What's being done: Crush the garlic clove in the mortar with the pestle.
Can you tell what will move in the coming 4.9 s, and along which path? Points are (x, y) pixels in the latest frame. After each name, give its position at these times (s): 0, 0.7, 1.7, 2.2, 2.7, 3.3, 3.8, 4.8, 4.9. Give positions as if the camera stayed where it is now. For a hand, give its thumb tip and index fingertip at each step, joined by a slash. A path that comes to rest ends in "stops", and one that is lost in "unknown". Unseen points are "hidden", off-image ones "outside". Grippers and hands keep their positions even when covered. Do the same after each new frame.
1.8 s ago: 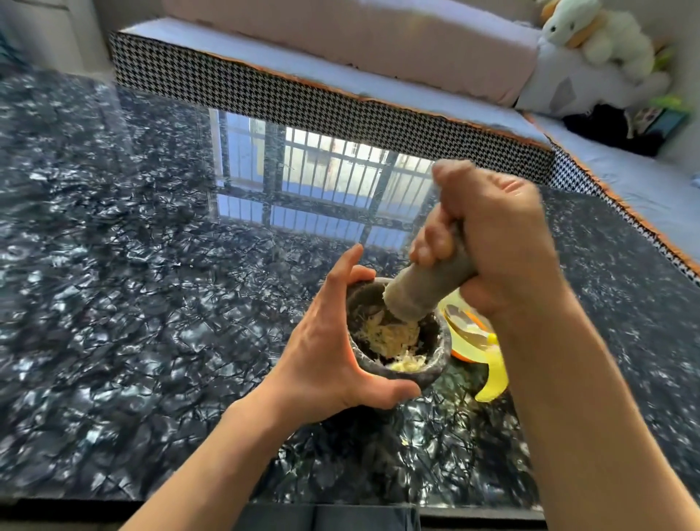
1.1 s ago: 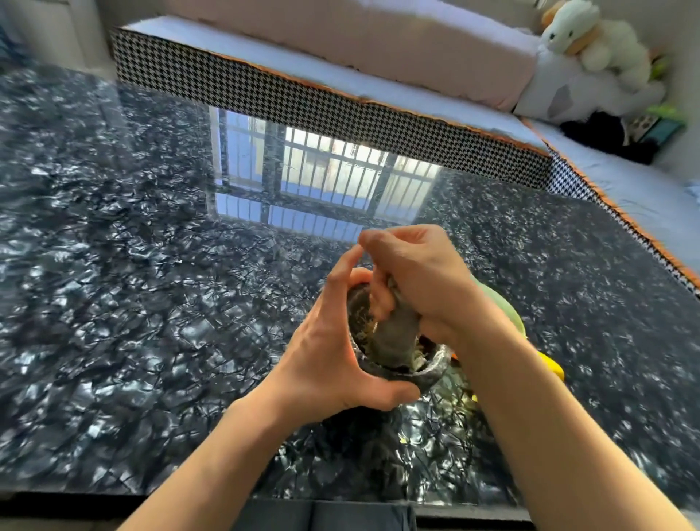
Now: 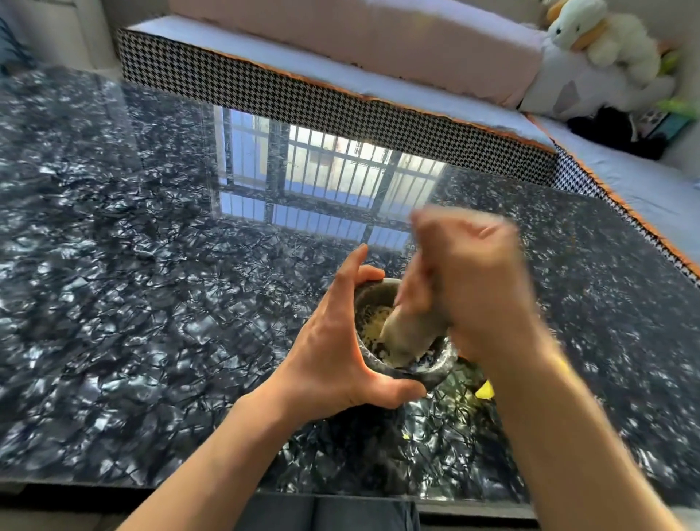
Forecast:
gray stone pestle: (419, 317) (426, 305) (441, 297) (397, 309) (410, 283) (397, 309) (396, 311) (430, 276) (400, 295)
dark stone mortar: (404, 339) (405, 339) (395, 334) (393, 324) stops
left hand: (430, 393)/(376, 245) (431, 395)/(379, 244) (394, 382)/(358, 224) (418, 389)/(358, 234) (410, 387)/(358, 236) (413, 384)/(360, 232) (417, 385)/(358, 231) (416, 391)/(364, 243) (413, 388)/(363, 244)
right hand: (411, 214)/(425, 272) (425, 207)/(441, 256) (429, 197)/(457, 242) (377, 220)/(396, 268) (406, 181)/(427, 227) (375, 217)/(382, 262) (355, 236)/(362, 266) (426, 175)/(443, 222) (401, 197)/(409, 247)

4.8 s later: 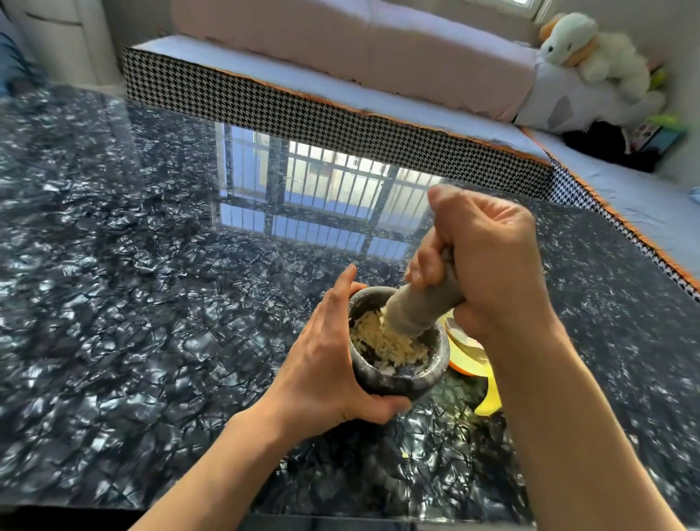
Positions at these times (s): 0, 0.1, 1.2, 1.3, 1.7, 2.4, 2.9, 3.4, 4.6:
gray stone pestle: (427, 296) (398, 314) (417, 303) (430, 295) (430, 297) (389, 331) (401, 319) (432, 290) (410, 322)
right hand: (422, 197)/(439, 244) (398, 217)/(406, 267) (409, 204)/(421, 249) (411, 194)/(423, 240) (420, 190)/(437, 231) (376, 240)/(383, 291) (406, 223)/(407, 272) (441, 181)/(449, 236) (394, 230)/(411, 269)

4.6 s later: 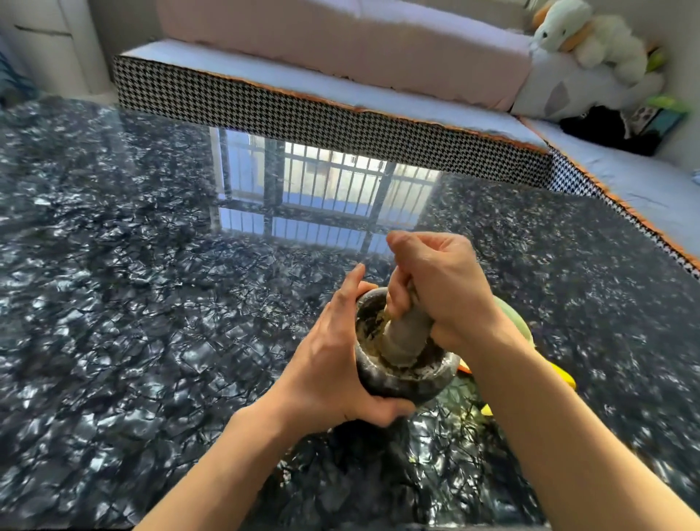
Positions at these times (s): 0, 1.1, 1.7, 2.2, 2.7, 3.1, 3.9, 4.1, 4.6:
gray stone pestle: (409, 325) (409, 344) (425, 320) (415, 307) (401, 339) (405, 336) (418, 335) (435, 312) (426, 309)
left hand: (419, 407)/(369, 263) (417, 411)/(378, 264) (420, 416)/(376, 263) (419, 406)/(375, 262) (419, 407)/(376, 261) (417, 407)/(378, 260) (425, 408)/(373, 260) (428, 412)/(379, 261) (432, 415)/(383, 263)
right hand: (389, 231)/(408, 271) (367, 258)/(372, 306) (427, 218)/(433, 279) (420, 215)/(428, 268) (376, 242)/(383, 296) (374, 236)/(384, 290) (378, 245)/(387, 290) (409, 206)/(427, 250) (414, 215)/(430, 262)

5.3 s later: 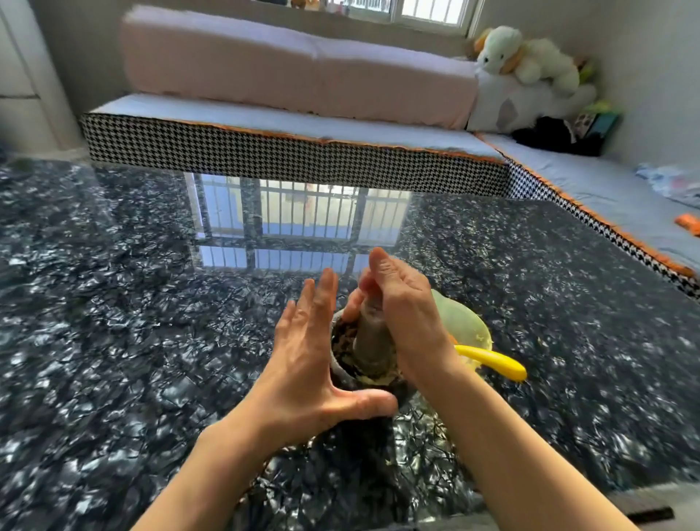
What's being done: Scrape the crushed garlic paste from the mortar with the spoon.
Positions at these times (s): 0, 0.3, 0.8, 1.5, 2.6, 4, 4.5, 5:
gray stone pestle: (374, 331) (391, 316) (368, 330) (345, 338) (334, 342) (320, 323) (342, 324) (333, 317)
metal spoon with yellow handle: (462, 350) (462, 350) (480, 340) (439, 360) (465, 386) (448, 383) (445, 359) (438, 388)
left hand: (406, 408)/(333, 258) (394, 330)/(401, 258) (399, 318)/(381, 298) (344, 332)/(322, 317) (320, 322)/(313, 326) (329, 324)/(313, 327) (355, 325)/(336, 318) (330, 300)/(322, 318)
right hand: (367, 247)/(357, 284) (428, 273)/(423, 278) (469, 327)/(482, 324) (433, 370)/(432, 345) (463, 409)/(464, 380) (456, 409)/(451, 380) (452, 366)/(443, 340) (446, 403)/(439, 374)

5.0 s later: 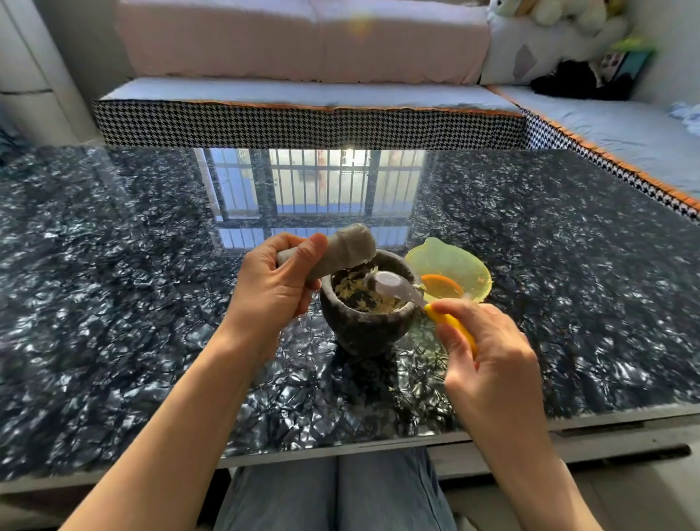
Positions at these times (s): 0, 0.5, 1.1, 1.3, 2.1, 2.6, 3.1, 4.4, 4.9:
gray stone pestle: (328, 253) (324, 261) (322, 268) (321, 269) (324, 268) (320, 268) (318, 268) (328, 266) (334, 268)
metal spoon with yellow handle: (427, 308) (438, 296) (423, 293) (421, 306) (425, 293) (421, 279) (438, 298) (431, 306) (423, 265)
left hand: (323, 235)/(319, 255) (306, 237)/(303, 258) (307, 248)/(308, 263) (306, 247)/(307, 263) (317, 251)/(309, 268) (311, 250)/(306, 270) (305, 245)/(309, 267) (319, 245)/(318, 260) (340, 254)/(326, 267)
right hand: (438, 327)/(432, 302) (457, 314)/(443, 294) (431, 311)/(426, 287) (424, 323)/(422, 300) (434, 320)/(430, 291) (431, 299)/(428, 274) (451, 330)/(445, 301) (445, 323)/(435, 300) (435, 283)/(429, 259)

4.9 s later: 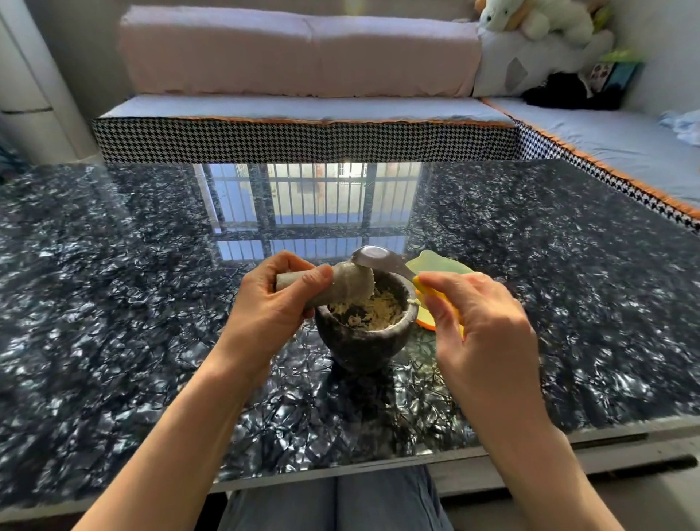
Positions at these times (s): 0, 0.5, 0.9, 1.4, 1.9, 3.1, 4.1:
gray stone pestle: (327, 285) (321, 284) (320, 279) (312, 287) (309, 286) (311, 287) (299, 291)
metal spoon with yellow handle: (416, 280) (425, 294) (429, 305) (412, 304) (393, 307) (424, 307) (412, 303)
left hand: (332, 271)/(318, 284) (319, 268)/(306, 284) (317, 261)/(305, 276) (303, 262)/(310, 278) (304, 257)/(310, 279) (303, 271)/(305, 288) (285, 293)/(302, 288)
right hand: (428, 299)/(422, 275) (439, 311)/(433, 289) (442, 325)/(435, 303) (427, 330)/(420, 302) (409, 334)/(400, 302) (437, 325)/(428, 302) (421, 320)/(415, 298)

